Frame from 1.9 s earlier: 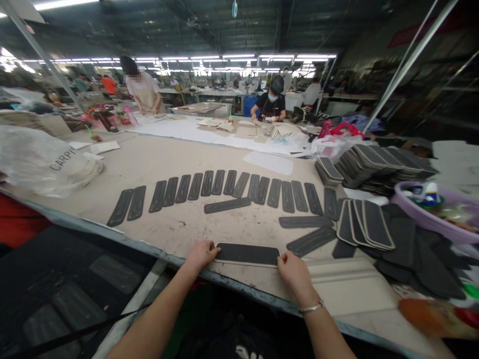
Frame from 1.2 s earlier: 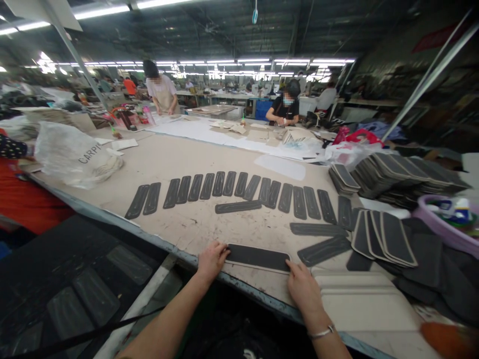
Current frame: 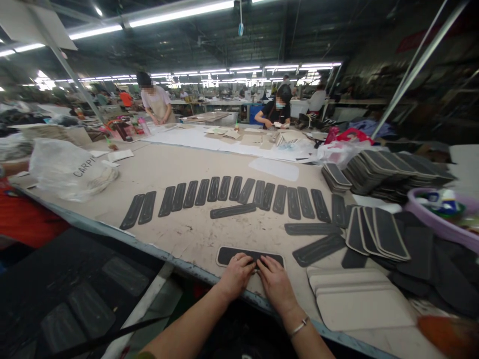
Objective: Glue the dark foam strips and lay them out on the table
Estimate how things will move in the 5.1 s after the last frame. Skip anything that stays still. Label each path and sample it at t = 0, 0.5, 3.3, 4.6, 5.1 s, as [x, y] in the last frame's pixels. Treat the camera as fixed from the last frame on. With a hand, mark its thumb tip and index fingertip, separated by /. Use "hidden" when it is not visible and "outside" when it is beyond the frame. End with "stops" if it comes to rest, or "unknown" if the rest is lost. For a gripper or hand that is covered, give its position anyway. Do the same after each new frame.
dark foam strip: [250, 258] [251, 260] [390, 233] stops
beige rounded panel: [250, 259] [251, 261] [391, 236] stops
beige rounded panel: [364, 309] [364, 309] [364, 309] hidden [244, 275]
left hand: [254, 271]/[259, 265] [255, 272]/[257, 263] [246, 267]/[247, 265] [223, 238]/[225, 236] [211, 220]/[212, 222]
right hand: [261, 271]/[256, 261] [261, 272]/[256, 263] [401, 261]/[407, 252] unknown

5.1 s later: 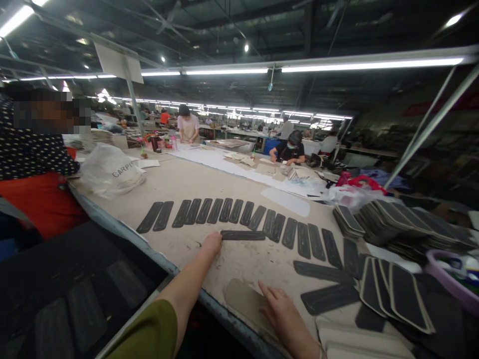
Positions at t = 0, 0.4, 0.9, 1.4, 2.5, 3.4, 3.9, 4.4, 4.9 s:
dark foam strip: [243, 235] [245, 241] [248, 251] [259, 309] [261, 312] [264, 314] stops
beige rounded panel: [254, 307] [269, 319] stops
right hand: [268, 311]/[258, 286] [277, 350]/[272, 321] [281, 344]/[272, 321] [303, 320]/[298, 311] [303, 338]/[305, 344] stops

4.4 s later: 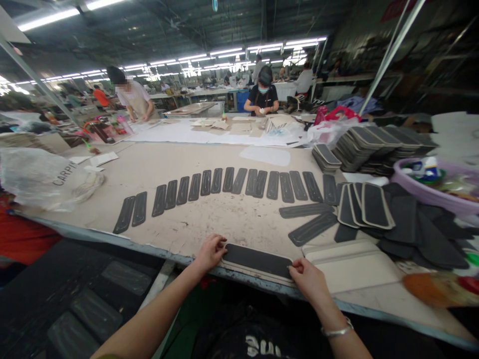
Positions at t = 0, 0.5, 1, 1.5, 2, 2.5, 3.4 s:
left hand: [224, 251]/[227, 243] [224, 259]/[230, 257] stops
right hand: [292, 267]/[292, 269] [292, 267]/[293, 268] [293, 267]/[293, 268] [293, 268]/[292, 269] [295, 271]/[294, 274] [302, 260]/[298, 252] [267, 281]/[275, 259]

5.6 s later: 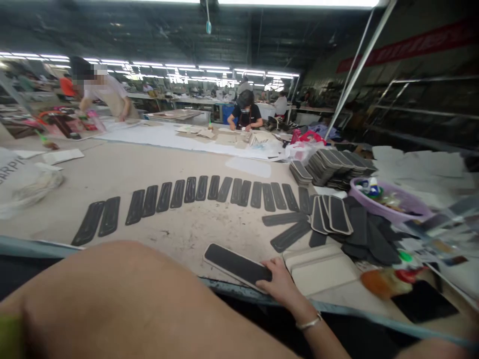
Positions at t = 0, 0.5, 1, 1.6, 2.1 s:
dark foam strip: [238, 266] [303, 237] [335, 212] [327, 210] [338, 210]
beige rounded panel: [238, 268] [303, 239] [334, 214] [327, 212] [337, 211]
right hand: [260, 283]/[258, 265] [329, 236]/[322, 225] [342, 224]/[349, 224] [315, 228]/[313, 222] [343, 219]/[341, 219]

